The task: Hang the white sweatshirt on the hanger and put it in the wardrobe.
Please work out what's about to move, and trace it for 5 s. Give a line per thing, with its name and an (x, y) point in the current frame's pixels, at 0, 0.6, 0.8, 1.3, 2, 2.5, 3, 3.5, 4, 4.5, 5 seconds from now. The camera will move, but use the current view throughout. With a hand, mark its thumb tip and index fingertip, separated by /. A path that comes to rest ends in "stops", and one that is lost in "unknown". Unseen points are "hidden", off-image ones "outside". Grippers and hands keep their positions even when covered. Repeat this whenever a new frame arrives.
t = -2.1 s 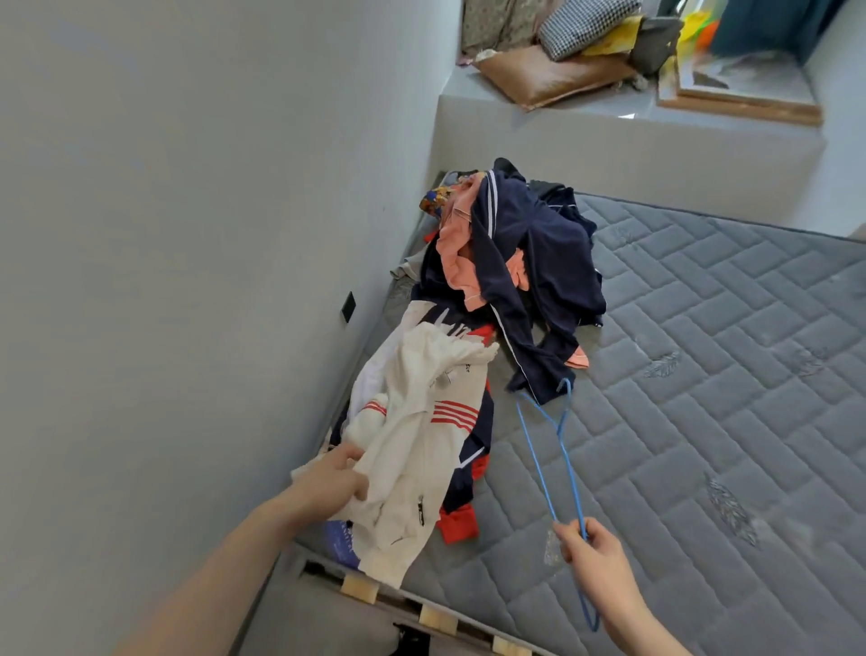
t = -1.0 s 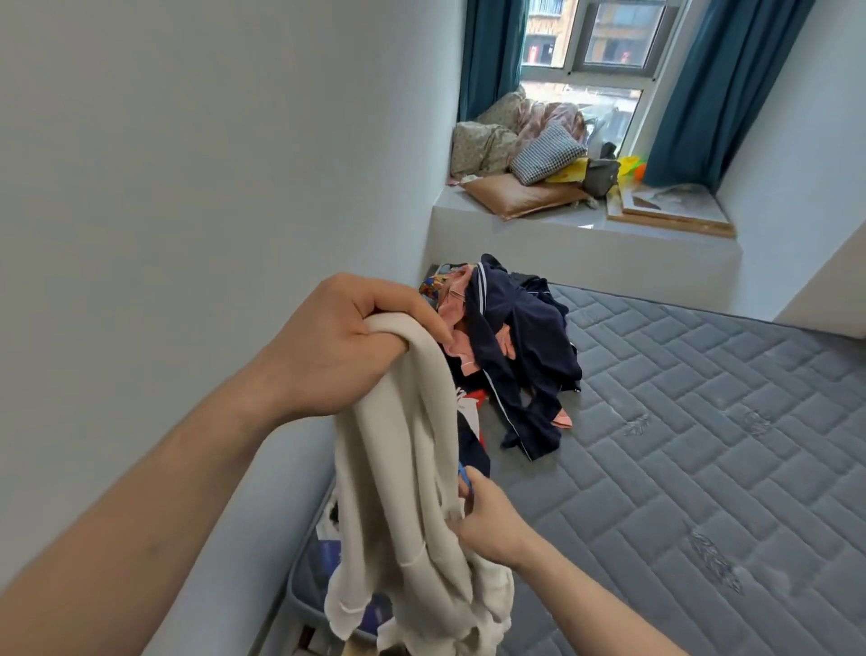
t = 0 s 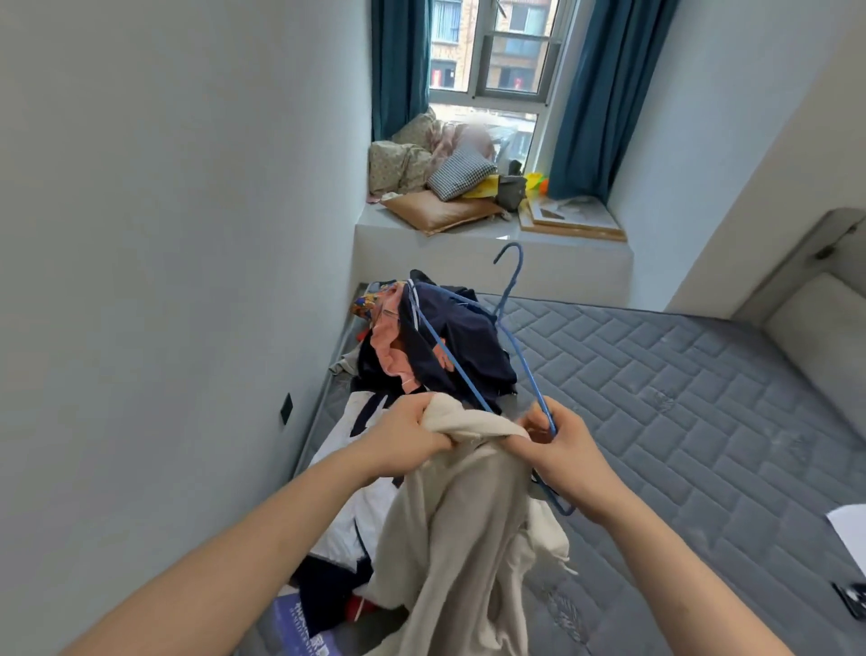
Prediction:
white sweatshirt with red stripes: (460, 534) (469, 479) (474, 449) (499, 420) (444, 416) (415, 418) (464, 404) (555, 391) (584, 380) (517, 390) (494, 373)
blue hanger: (494, 358) (544, 464) (544, 341) (663, 169) (621, 298) (567, 381) (527, 392) (614, 383) (653, 358) (660, 354) (675, 296)
left hand: (446, 445)/(465, 421) (505, 366)/(544, 363) (427, 313)/(460, 319) (429, 332)/(409, 339) (440, 255)/(441, 259) (425, 257)/(438, 263) (505, 216)/(525, 213) (574, 302)/(611, 317) (625, 243)/(623, 259) (623, 246)/(559, 241) (598, 192)/(539, 203)
right hand: (499, 437)/(544, 428) (497, 482)/(511, 448) (559, 422)/(597, 425) (685, 292)/(738, 283) (701, 326)/(673, 365) (670, 403)/(633, 407) (583, 443)/(566, 462) (642, 407)/(658, 475) (710, 389)/(685, 458) (735, 433)/(722, 434) (536, 458)/(533, 451)

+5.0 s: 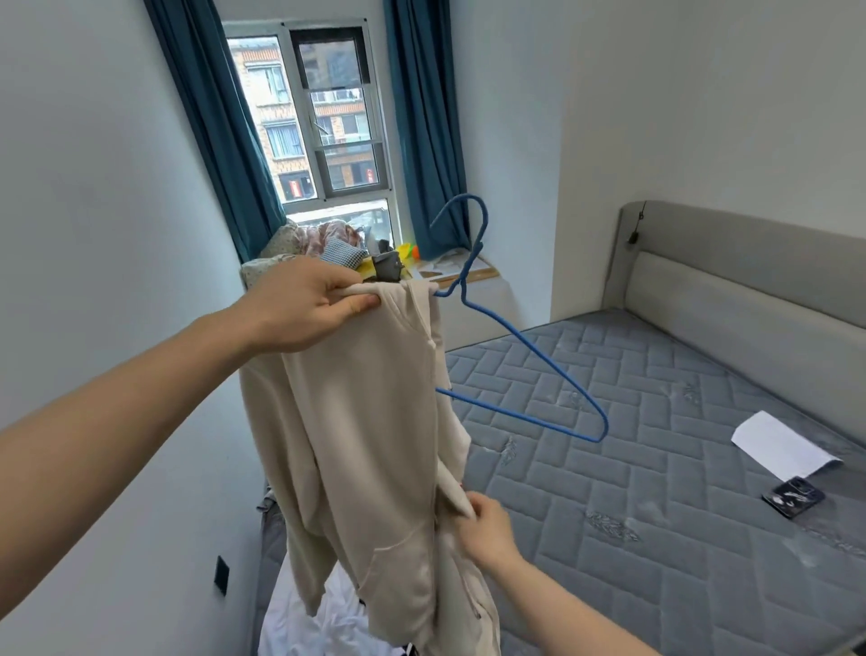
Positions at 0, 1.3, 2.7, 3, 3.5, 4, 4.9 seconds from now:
white sweatshirt with red stripes: (368, 460) (402, 360) (424, 441) (509, 457) (849, 491) outside hidden
blue hanger: (467, 345) (372, 224) (407, 283) (475, 306) (834, 325) outside hidden
left hand: (374, 291)/(337, 311) (322, 260)/(296, 289) (376, 319)/(382, 323) (523, 348)/(475, 334) (810, 355)/(825, 366) outside unknown
right hand: (451, 516)/(443, 512) (403, 267)/(359, 258) (506, 349)/(520, 363) (586, 374)/(610, 389) outside outside unknown

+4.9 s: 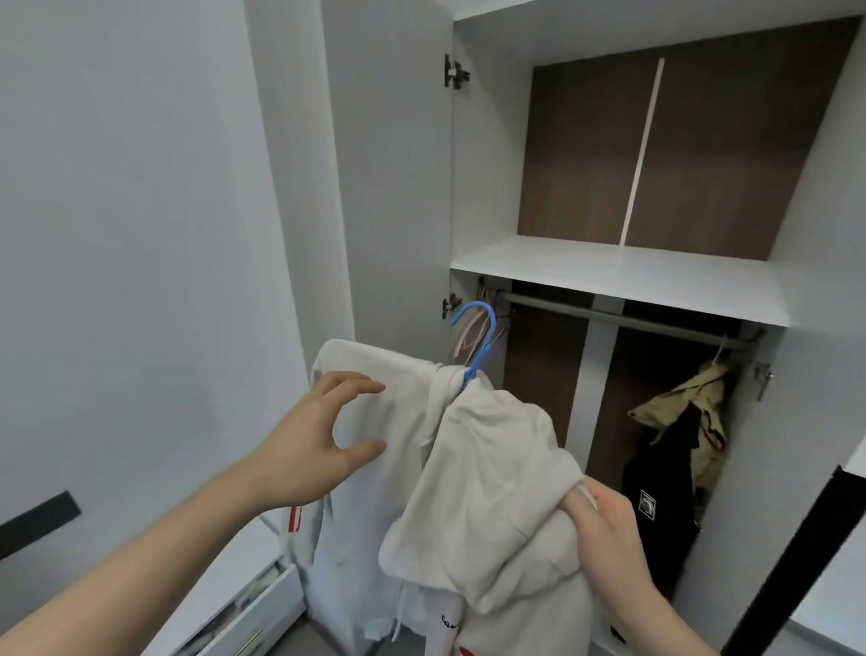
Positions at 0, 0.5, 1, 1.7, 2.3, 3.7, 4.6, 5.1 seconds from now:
white sweatshirt with red stripes: (453, 507) (561, 422) (605, 397) (606, 381) (612, 385) (624, 404) (595, 368) (595, 368)
blue hanger: (472, 369) (572, 352) (636, 336) (651, 320) (668, 319) (676, 339) (644, 311) (644, 311)
left hand: (377, 444)/(380, 392) (500, 363)/(504, 330) (564, 294)/(566, 269) (573, 273)/(573, 267) (575, 274)/(575, 267) (574, 274)/(575, 266) (570, 279)/(572, 270) (486, 360)/(491, 349)
right hand: (546, 476)/(571, 522) (617, 447)/(633, 467) (654, 418)/(655, 433) (649, 381)/(645, 389) (665, 362)/(657, 372) (667, 404)/(678, 414) (589, 369)/(613, 357) (550, 367)/(557, 355)

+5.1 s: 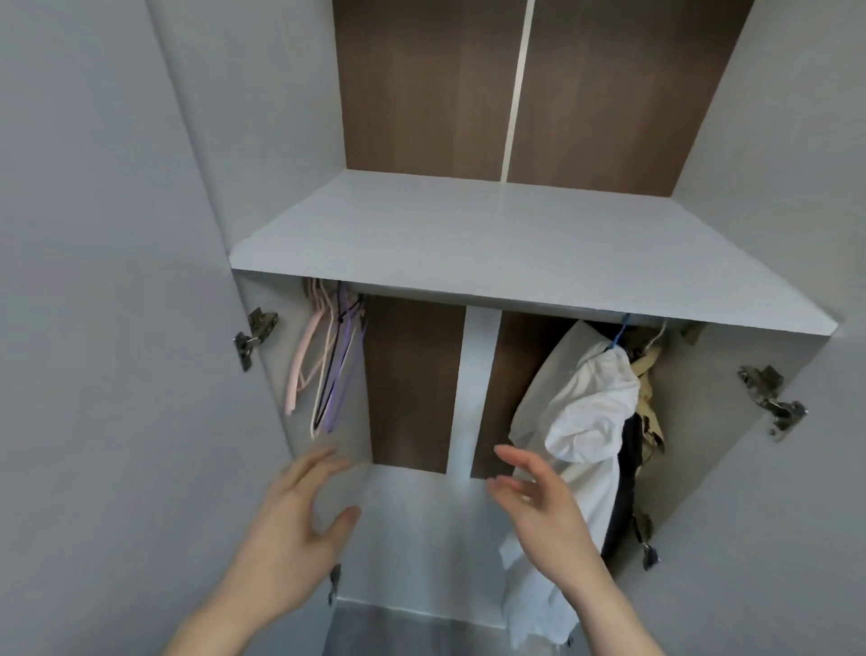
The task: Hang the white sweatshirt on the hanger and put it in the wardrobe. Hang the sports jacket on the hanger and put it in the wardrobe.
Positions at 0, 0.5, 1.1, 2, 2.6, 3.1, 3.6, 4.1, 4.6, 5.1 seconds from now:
left hand: (358, 511)/(360, 467) (284, 613)/(262, 566) unknown
right hand: (487, 479)/(492, 448) (401, 502)/(389, 469) outside unknown

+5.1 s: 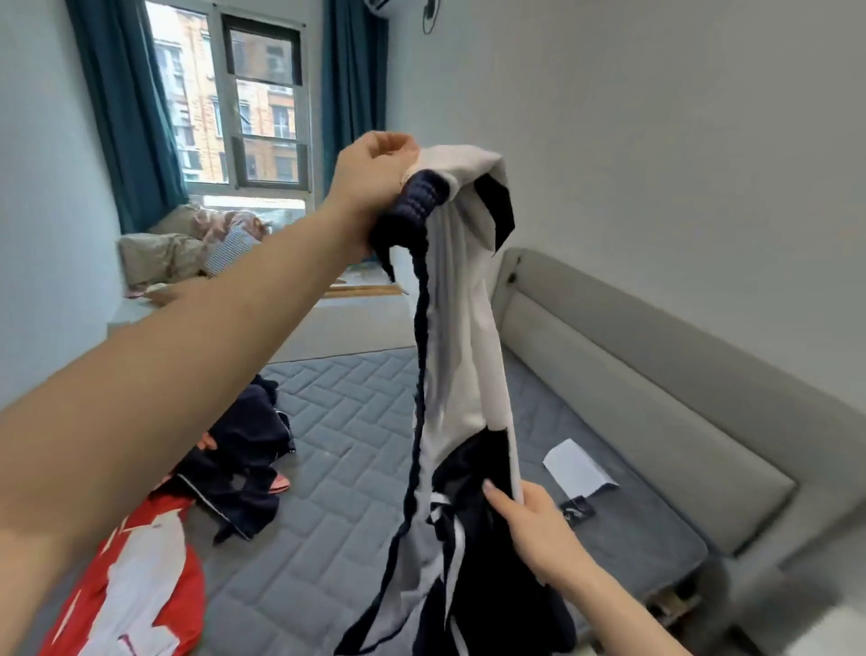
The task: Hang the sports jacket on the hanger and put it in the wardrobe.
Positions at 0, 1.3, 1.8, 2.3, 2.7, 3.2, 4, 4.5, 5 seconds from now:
navy and white sports jacket: (460, 433) (808, 628) outside hidden hidden hidden hidden hidden hidden
left hand: (413, 158)/(415, 160) outside outside outside unknown
right hand: (486, 479)/(515, 510) outside unknown

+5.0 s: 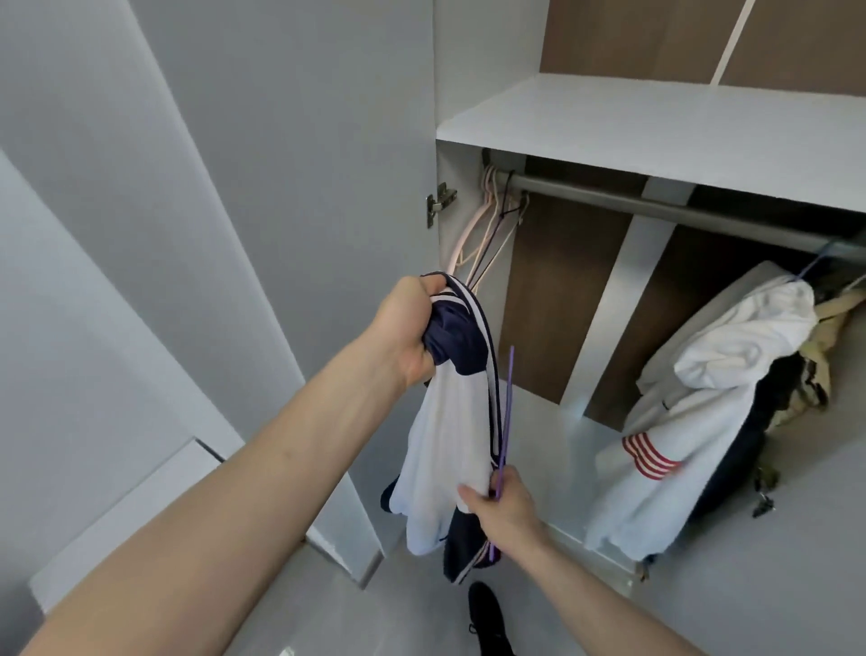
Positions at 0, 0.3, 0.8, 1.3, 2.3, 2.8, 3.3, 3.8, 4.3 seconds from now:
navy and white sports jacket: (449, 426) (445, 541) outside outside outside outside outside outside outside
purple hanger: (505, 440) (566, 436) (518, 460) (660, 440) (533, 456) (446, 481) (534, 624) (569, 595) outside
left hand: (451, 294)/(448, 305) (402, 355)/(403, 365) outside (378, 571)/(368, 625) (255, 569)/(232, 640) outside (462, 614)/(450, 653) (353, 537)/(291, 600) (269, 522)/(250, 563)
right hand: (460, 491)/(486, 492) (523, 485)/(545, 505) (480, 522)/(514, 560) (617, 507)/(642, 521) (483, 614)/(551, 654) (417, 600)/(489, 627) outside outside outside

